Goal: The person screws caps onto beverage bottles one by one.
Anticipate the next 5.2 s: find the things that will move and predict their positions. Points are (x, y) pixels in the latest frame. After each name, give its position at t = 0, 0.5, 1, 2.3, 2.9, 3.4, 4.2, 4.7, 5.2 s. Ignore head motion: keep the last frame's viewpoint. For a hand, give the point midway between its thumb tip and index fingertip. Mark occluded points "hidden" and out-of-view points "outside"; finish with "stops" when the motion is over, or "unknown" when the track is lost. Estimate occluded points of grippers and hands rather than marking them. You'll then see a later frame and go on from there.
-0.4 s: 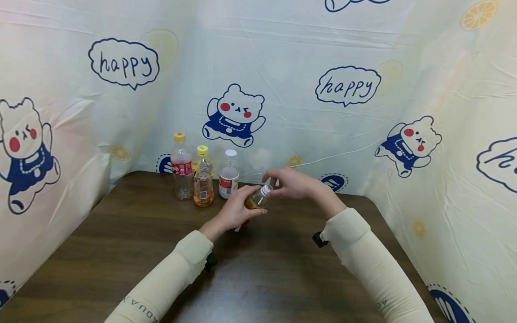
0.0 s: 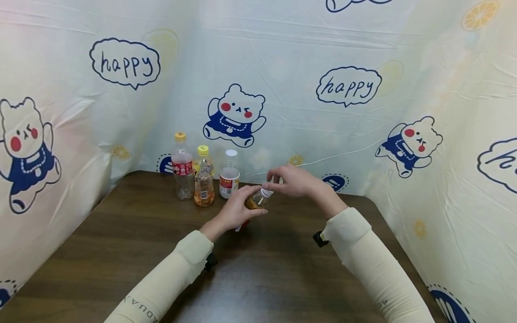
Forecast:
clear bottle of amber tea: (252, 207) (251, 207) (252, 208) (252, 208) (251, 208) (247, 207) (183, 197) stops
white cap of the tea bottle: (267, 190) (266, 190) (267, 190) (267, 190) (266, 190) (260, 190) (180, 172) stops
left hand: (257, 199) (257, 199) (258, 200) (257, 200) (257, 200) (251, 198) (177, 178) unknown
right hand: (258, 187) (258, 193) (257, 193) (257, 195) (256, 193) (253, 196) (271, 203) (289, 193) unknown

